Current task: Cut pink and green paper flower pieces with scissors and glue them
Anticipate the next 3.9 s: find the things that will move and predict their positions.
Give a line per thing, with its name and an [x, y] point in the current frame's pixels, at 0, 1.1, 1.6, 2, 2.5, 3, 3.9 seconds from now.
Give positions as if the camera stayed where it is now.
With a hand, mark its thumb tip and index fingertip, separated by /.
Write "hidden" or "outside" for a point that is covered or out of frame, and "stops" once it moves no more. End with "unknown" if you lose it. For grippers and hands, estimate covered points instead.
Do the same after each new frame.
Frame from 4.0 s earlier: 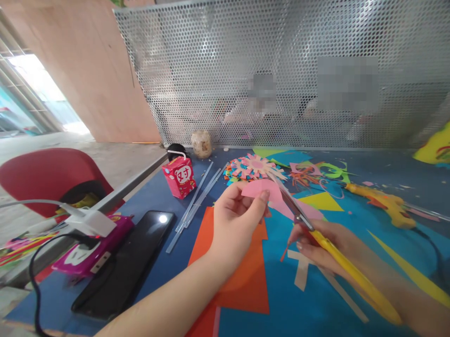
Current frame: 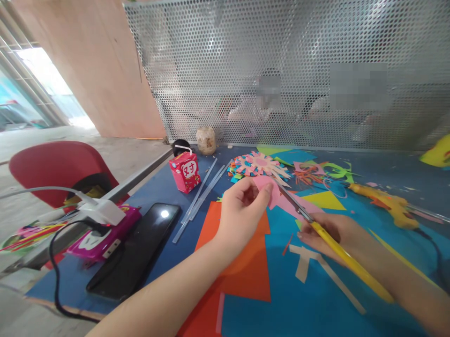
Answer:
left hand: [271, 185]/[263, 201] [278, 183]/[268, 199] [278, 185]/[268, 201] [279, 186]/[269, 201] [276, 182]/[269, 199] [278, 185]/[272, 199] [267, 184]/[264, 200]

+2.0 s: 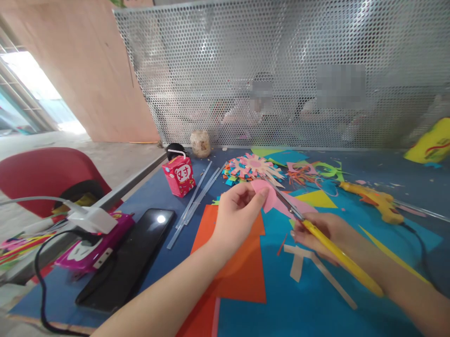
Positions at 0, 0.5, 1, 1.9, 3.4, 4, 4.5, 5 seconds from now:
scissors with yellow and red handles: [315, 230] [315, 230] [313, 229] [310, 229] [304, 220] [314, 232] stops
round pink paper piece: [263, 194] [261, 191] [263, 191] [260, 192] [252, 191] [279, 203] [282, 203] [286, 206]
left hand: [270, 187]/[262, 203] [268, 184]/[261, 201] [269, 186]/[265, 200] [259, 186]/[257, 201] [273, 195]/[259, 195] [295, 210]/[291, 207] [284, 197]/[276, 211] [291, 211]/[280, 215]

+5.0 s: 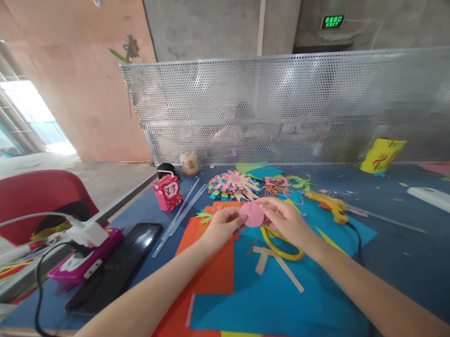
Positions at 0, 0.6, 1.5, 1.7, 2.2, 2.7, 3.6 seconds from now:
round pink paper piece: [252, 214] [255, 220] [251, 218] [253, 221] [225, 184] [224, 203] [211, 199]
left hand: [253, 217]/[248, 222] [252, 221]/[251, 227] [256, 220]/[252, 224] [253, 221]/[253, 226] [223, 187]/[220, 189] [222, 200]/[222, 205] [206, 199]/[210, 202]
right hand: [260, 207]/[253, 206] [258, 215]/[258, 216] [257, 218]/[258, 209] [254, 222]/[253, 211] [265, 215]/[263, 217] [250, 243]/[239, 233] [236, 224]/[227, 209]

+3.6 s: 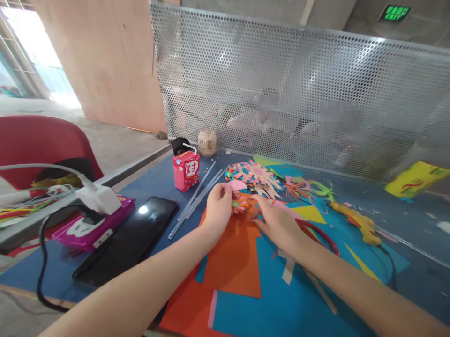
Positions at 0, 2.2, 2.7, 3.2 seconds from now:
round pink paper piece: [236, 186] [254, 203] [251, 191] [247, 188]
left hand: [230, 185]/[234, 189] [257, 206]/[251, 208] [254, 190]/[250, 203] [253, 187]/[246, 197]

